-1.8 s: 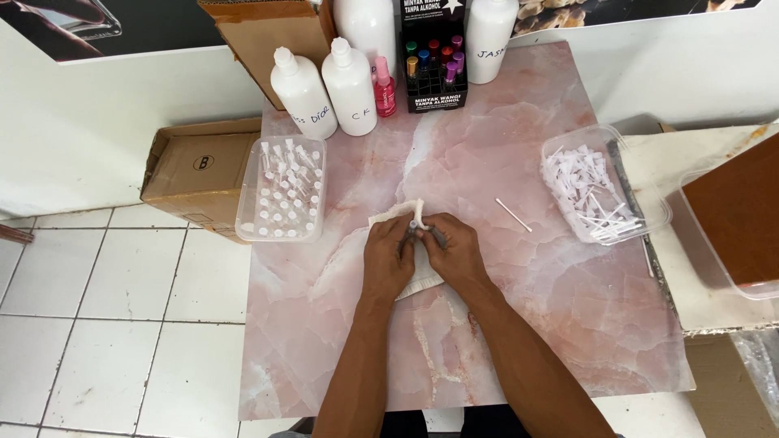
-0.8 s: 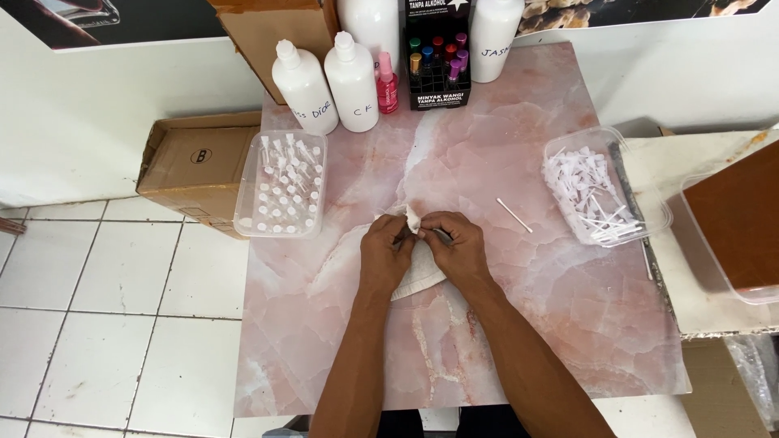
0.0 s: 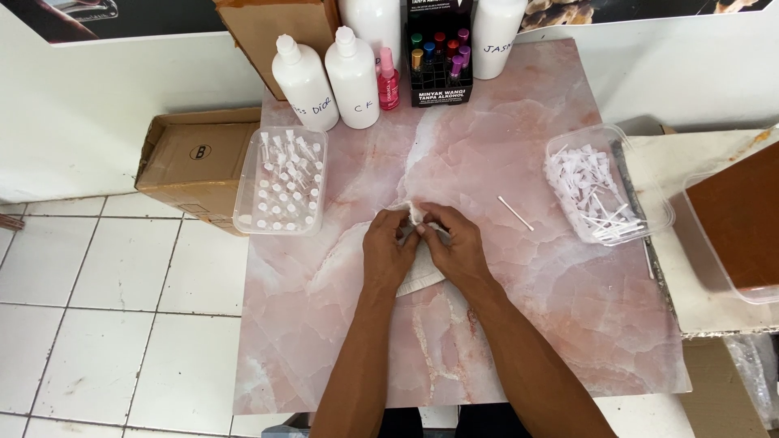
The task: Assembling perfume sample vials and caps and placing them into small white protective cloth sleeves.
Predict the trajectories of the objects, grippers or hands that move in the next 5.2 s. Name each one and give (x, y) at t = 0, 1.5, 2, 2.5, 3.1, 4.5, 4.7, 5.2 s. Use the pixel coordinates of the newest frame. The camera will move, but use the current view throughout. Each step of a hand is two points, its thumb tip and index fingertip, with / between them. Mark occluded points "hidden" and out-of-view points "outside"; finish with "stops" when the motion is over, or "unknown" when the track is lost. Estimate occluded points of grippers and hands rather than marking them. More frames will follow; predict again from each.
white cloth: (417, 255) (419, 256) (416, 260) (416, 260) (415, 258) (418, 250) (427, 240) (419, 248)
right hand: (421, 225)/(418, 211) (422, 224)/(418, 224) (426, 226)/(419, 227) (428, 225)/(420, 224) (422, 226)/(412, 230) (431, 219)/(426, 209) (452, 210)/(455, 193) (424, 233)/(415, 210)

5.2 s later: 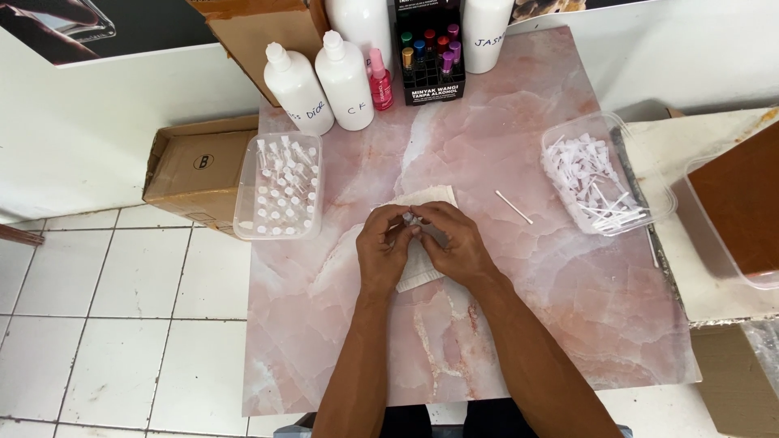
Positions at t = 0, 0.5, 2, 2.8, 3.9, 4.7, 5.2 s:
small clear glass vial: (411, 220) (416, 216) (415, 217) (414, 226) (410, 226) (394, 249) (308, 173)
left hand: (415, 226)/(409, 208) (422, 227)/(414, 209) (414, 240)/(409, 213) (418, 238)/(417, 219) (414, 236)/(412, 221) (399, 257)/(395, 240) (259, 233)/(251, 219)
right hand: (419, 231)/(409, 209) (420, 228)/(414, 198) (421, 225)/(415, 201) (420, 234)/(412, 209) (414, 230)/(407, 211) (398, 254)/(382, 246) (315, 173)/(304, 160)

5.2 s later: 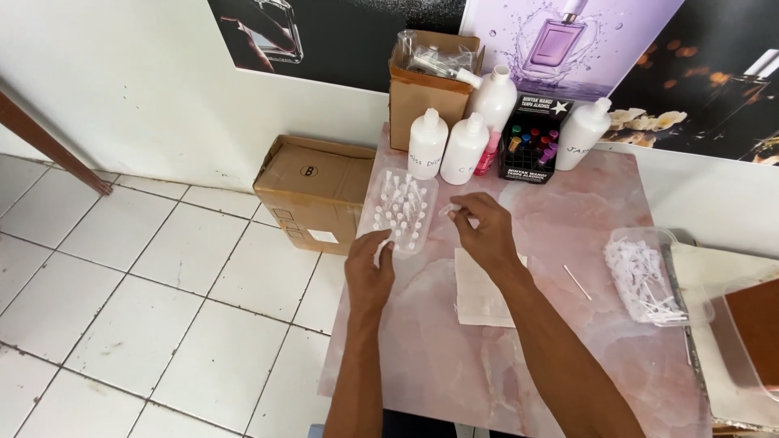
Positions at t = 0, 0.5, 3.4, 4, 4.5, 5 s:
small clear glass vial: (448, 211) (431, 182) hidden hidden hidden hidden
left hand: (389, 245)/(390, 232) (390, 227)/(393, 217) outside outside outside outside
right hand: (452, 212)/(450, 200) (430, 183)/(430, 172) outside outside (778, 329)/outside (728, 319)/(736, 332)

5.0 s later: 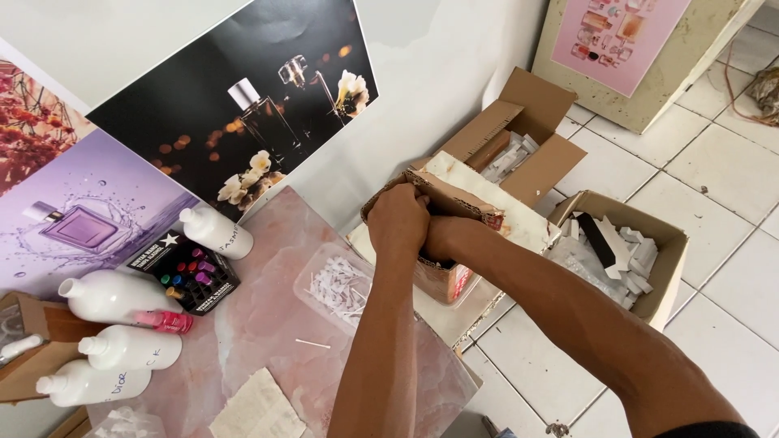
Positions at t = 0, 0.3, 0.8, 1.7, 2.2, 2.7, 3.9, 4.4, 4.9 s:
white cloth: (258, 411) (258, 411) (258, 411) (258, 411) (258, 411) (258, 411) (265, 424) outside outside
small clear glass vial: hidden hidden hidden (436, 206) (448, 202) (317, 327) outside outside outside
left hand: (419, 197)/(418, 206) (419, 196)/(417, 205) (428, 172)/(428, 194) (399, 161)/(439, 181) (443, 192)/(433, 176) (331, 324)/(311, 310) outside outside outside/(262, 431)
right hand: (424, 250)/(435, 254) (425, 246)/(437, 253) (419, 240)/(426, 240) (437, 217)/(437, 198) (435, 203)/(434, 189) (316, 332)/(305, 326) (271, 411)/(273, 381) (269, 427)/(276, 425) outside/(252, 437)

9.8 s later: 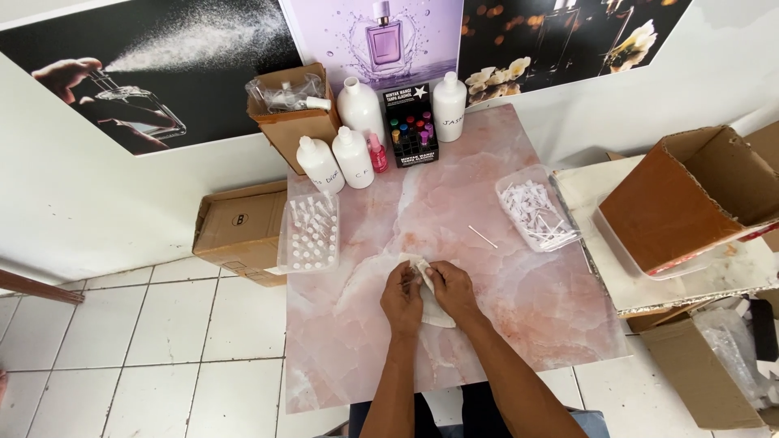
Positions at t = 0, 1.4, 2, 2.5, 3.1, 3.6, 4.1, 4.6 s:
left hand: (418, 280)/(409, 265) (421, 284)/(412, 268) (412, 286)/(417, 281) (412, 273)/(420, 292) (427, 278)/(423, 272) (409, 277)/(406, 269) (416, 280)/(412, 272) (407, 273)/(414, 278)
right hand: (430, 266)/(425, 272) (426, 281)/(421, 276) (427, 286)/(420, 275) (423, 271)/(420, 285) (429, 274)/(429, 256) (427, 270)/(425, 273) (425, 275)/(425, 269) (438, 273)/(432, 269)

